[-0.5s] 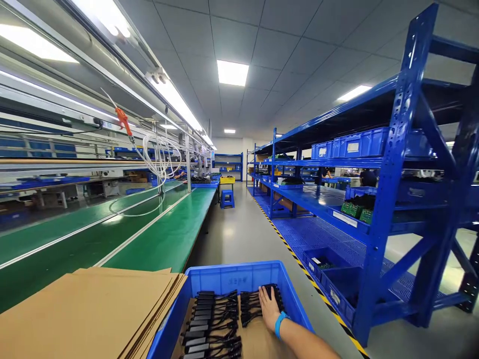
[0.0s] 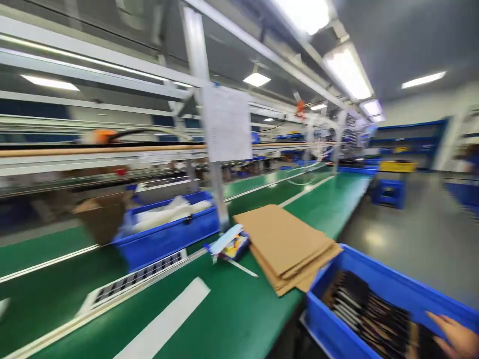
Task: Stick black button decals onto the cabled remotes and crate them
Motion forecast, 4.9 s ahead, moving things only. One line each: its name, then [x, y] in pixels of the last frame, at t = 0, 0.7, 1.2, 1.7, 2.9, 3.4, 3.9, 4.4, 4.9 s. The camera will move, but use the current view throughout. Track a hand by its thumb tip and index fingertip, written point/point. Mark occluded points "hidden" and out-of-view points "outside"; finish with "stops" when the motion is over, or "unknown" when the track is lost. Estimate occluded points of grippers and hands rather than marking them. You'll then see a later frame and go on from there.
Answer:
white decal backing sheet: [165, 322] [150, 348] [137, 338] stops
black button decal: hidden outside outside outside hidden hidden [129, 336] outside outside

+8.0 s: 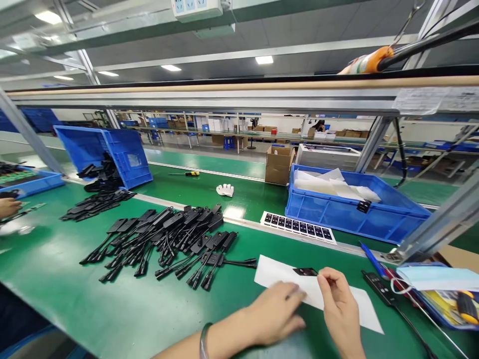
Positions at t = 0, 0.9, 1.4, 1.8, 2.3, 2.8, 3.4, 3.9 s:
black button decal: [305, 271] [316, 282] [302, 294] [303, 296] [305, 297] [306, 297] [297, 290] [293, 288]
black cabled remote: hidden [282, 279] [296, 300] [297, 302] [298, 303] [298, 302] [293, 294] [288, 291]
left hand: [298, 313]/[301, 286] [289, 284]/[287, 283] [303, 325]/[299, 296] [302, 326]/[301, 297] [306, 318]/[300, 300] [307, 316]/[303, 302] [292, 291]/[293, 295] [294, 289]/[292, 288]
right hand: [321, 277]/[319, 277] [321, 279]/[320, 284] [304, 283]/[306, 286] [303, 286]/[305, 288] [303, 285]/[306, 290] [304, 284]/[306, 290] [287, 301]/[289, 278] [292, 292]/[286, 273]

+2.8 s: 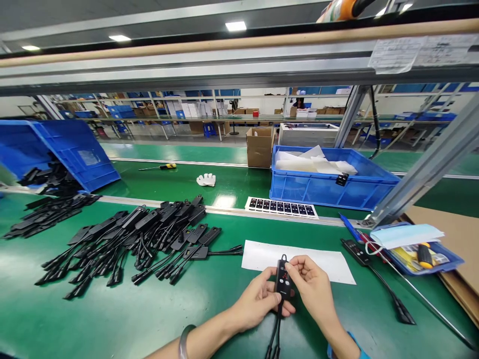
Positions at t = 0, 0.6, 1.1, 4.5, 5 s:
white decal backing sheet: [299, 260] [299, 260] [299, 260] [299, 260] [262, 334]
black button decal: [284, 280] [277, 273] [273, 272] hidden hidden
black cabled remote: [283, 280] [278, 274] [273, 272] hidden [374, 256]
left hand: [290, 294]/[287, 280] [275, 272]/[277, 275] [277, 270]/[276, 269] unknown
right hand: [286, 264]/[289, 268] [272, 281]/[274, 259] [276, 272]/[270, 254] unknown

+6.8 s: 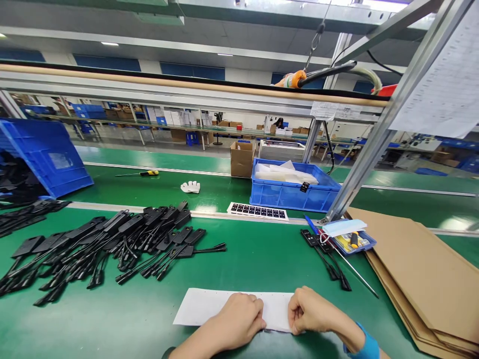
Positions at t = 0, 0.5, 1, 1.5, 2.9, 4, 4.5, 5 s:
white decal backing sheet: [241, 309] [238, 311] [248, 312] [248, 308] [249, 308] [252, 305] [249, 302] [248, 302]
left hand: [264, 326]/[260, 322] [262, 311]/[260, 314] [235, 341]/[236, 329] [228, 323]/[229, 328] [198, 314]/[201, 320] [215, 310]/[214, 315] [202, 309]/[202, 310] [191, 326]/[192, 315]
right hand: [298, 332]/[291, 334] [283, 313]/[280, 316] [281, 330]/[278, 321] [278, 309]/[282, 318] [248, 313]/[248, 322] [249, 309]/[249, 317] [248, 303]/[249, 312] [248, 302]/[249, 310]

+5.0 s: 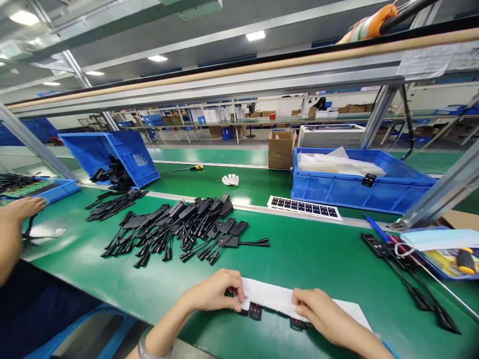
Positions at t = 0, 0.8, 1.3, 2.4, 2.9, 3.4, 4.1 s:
white decal backing sheet: [298, 304] [303, 306] [296, 299] [304, 299] [313, 279] [303, 248] [303, 248]
black button decal: hidden hidden hidden hidden hidden [381, 263] [332, 262]
black cabled remote: hidden hidden [240, 229] [240, 229] [240, 229] [236, 226] [299, 262]
left hand: [243, 315]/[243, 303] [280, 292]/[275, 298] [273, 292]/[272, 292] [267, 286]/[273, 289] [283, 270]/[283, 272] [237, 226]/[236, 224] [311, 267]/[305, 265]
right hand: [298, 305]/[301, 314] [298, 304]/[296, 312] [305, 305]/[306, 313] [364, 323]/[359, 315] unknown

